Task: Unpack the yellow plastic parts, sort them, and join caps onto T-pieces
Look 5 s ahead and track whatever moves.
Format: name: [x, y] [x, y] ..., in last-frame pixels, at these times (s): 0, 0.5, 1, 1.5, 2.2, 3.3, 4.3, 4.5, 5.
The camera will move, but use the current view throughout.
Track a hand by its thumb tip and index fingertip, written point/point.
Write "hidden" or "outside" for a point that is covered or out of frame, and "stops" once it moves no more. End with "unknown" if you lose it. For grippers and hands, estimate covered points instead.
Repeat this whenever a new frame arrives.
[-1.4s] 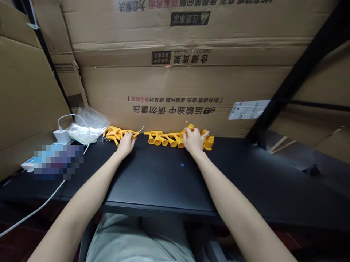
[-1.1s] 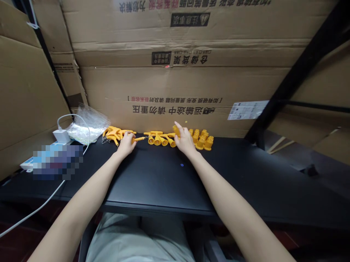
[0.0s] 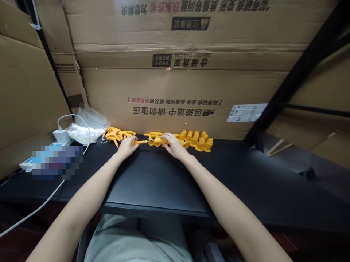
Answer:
yellow T-handle corkscrew: [138, 143] [141, 142] [141, 142] [142, 141] [141, 141] [141, 141] [144, 133] stops
yellow plastic cap: [161, 141] [156, 143] [155, 142] [155, 140] [155, 138] [155, 139] [145, 139] stops
left hand: [138, 144]/[138, 141] [141, 144]/[143, 140] [141, 143]/[142, 139] [143, 143]/[143, 138] [144, 143]/[142, 139] [144, 143]/[142, 138] [135, 147]/[133, 143] [134, 146]/[132, 143] [127, 141]/[131, 136]
right hand: [164, 143]/[158, 139] [157, 145]/[152, 140] [158, 142]/[160, 142] [159, 137]/[158, 139] [159, 140]/[157, 134] [159, 139]/[158, 137] [145, 142]/[141, 140] [144, 143]/[139, 140] [149, 140]/[145, 131]

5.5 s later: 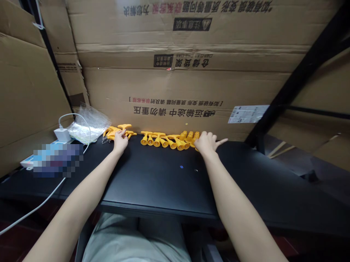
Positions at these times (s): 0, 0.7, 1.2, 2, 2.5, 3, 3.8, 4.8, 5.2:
yellow T-handle corkscrew: [124, 129] [126, 128] [123, 133] [132, 136] [135, 138] [138, 136] [143, 138] stops
yellow plastic cap: [199, 144] [176, 147] [159, 149] [157, 142] [156, 142] [158, 141] stops
left hand: [128, 136]/[128, 130] [129, 129]/[130, 129] [133, 129]/[133, 133] [145, 139]/[145, 138] [148, 141]/[148, 140] [138, 129]/[145, 139] [144, 143]/[145, 134] [145, 143]/[146, 137] [144, 142]/[146, 137]

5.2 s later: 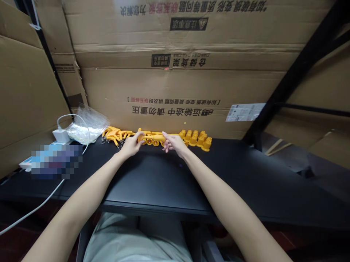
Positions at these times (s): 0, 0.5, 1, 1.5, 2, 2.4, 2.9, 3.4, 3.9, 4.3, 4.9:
yellow T-handle corkscrew: [143, 137] [143, 138] [143, 138] [142, 138] [142, 138] [141, 138] [143, 138] [143, 138] [144, 138] [144, 140] [151, 125]
left hand: [143, 141]/[145, 137] [143, 141]/[144, 136] [145, 141]/[143, 137] [143, 141]/[142, 137] [143, 140]/[142, 137] [143, 140]/[142, 137] [144, 141]/[143, 137] [145, 141]/[143, 136] [146, 142]/[144, 136] [146, 143]/[145, 135] [133, 145]/[132, 143]
right hand: [161, 130]/[164, 142] [162, 132]/[160, 136] [159, 137]/[157, 134] [158, 138]/[157, 134] [158, 138]/[158, 136] [158, 136]/[158, 139] [159, 134]/[160, 141] [161, 133]/[163, 141] [161, 133]/[164, 141] [161, 134]/[158, 140] [155, 134]/[157, 129]

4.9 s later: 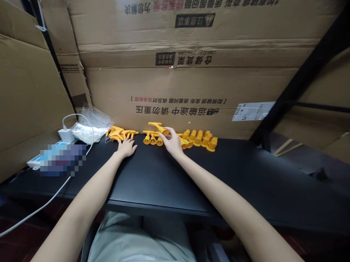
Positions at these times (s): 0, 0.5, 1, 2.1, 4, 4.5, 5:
yellow T-handle corkscrew: [155, 125] [144, 130] [143, 131] [142, 131] stops
yellow plastic cap: [165, 132] [144, 136] [144, 139] stops
yellow T-handle corkscrew: hidden hidden [129, 133] [129, 133] [133, 151] [134, 146] [137, 138]
yellow plastic cap: hidden hidden hidden [211, 146] [206, 151] [205, 146] [197, 133]
left hand: [137, 145]/[136, 142] [137, 145]/[136, 142] [137, 145]/[136, 142] [133, 143]/[134, 140] [135, 138]/[133, 130] [135, 132]/[134, 124] [140, 134]/[142, 133]
right hand: [159, 134]/[161, 129] [141, 139]/[140, 136] [143, 142]/[143, 135] [142, 140]/[141, 134] [202, 149]/[204, 147] [203, 147]/[208, 142] [199, 136]/[200, 133]

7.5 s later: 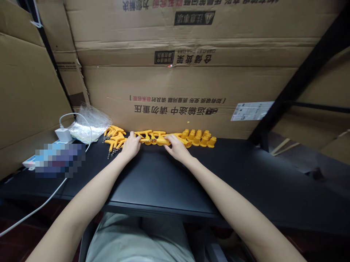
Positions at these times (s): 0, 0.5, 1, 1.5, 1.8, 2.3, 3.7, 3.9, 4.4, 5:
left hand: [139, 142]/[141, 140] [144, 143]/[145, 135] [144, 143]/[147, 136] [144, 142]/[147, 138] [144, 142]/[146, 138] [146, 142]/[148, 137] [148, 143]/[145, 137] stops
right hand: [165, 145]/[162, 140] [165, 143]/[161, 138] [163, 143]/[159, 137] [166, 134]/[166, 146] [165, 137]/[163, 138] [167, 132]/[165, 145] [162, 141]/[164, 136] [162, 139]/[164, 138] [163, 134]/[164, 140] [164, 132]/[166, 142]

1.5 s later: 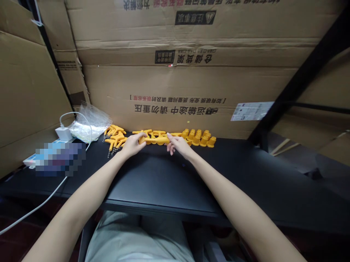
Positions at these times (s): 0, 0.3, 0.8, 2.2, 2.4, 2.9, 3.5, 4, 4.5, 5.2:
yellow T-handle corkscrew: [145, 139] [144, 139] [146, 138] [145, 139] [145, 139] [145, 139] [146, 139] [148, 139] [156, 129] [176, 132]
yellow plastic cap: [161, 139] [161, 139] [163, 138] [160, 138] [159, 138] [160, 138] [161, 139] [162, 139] [170, 134] [182, 138]
left hand: [144, 142]/[147, 138] [144, 141]/[146, 137] [146, 141]/[147, 137] [148, 142]/[145, 137] [148, 142]/[146, 137] [149, 142]/[147, 137] [149, 142]/[147, 135] [149, 142]/[147, 134] [150, 145]/[151, 130] [148, 146]/[152, 136]
right hand: [166, 134]/[166, 145] [164, 136]/[163, 138] [167, 132]/[165, 144] [162, 140]/[163, 136] [162, 138]/[164, 137] [163, 134]/[164, 140] [164, 132]/[166, 141] [166, 133]/[167, 142] [174, 132]/[172, 134] [178, 140]/[180, 133]

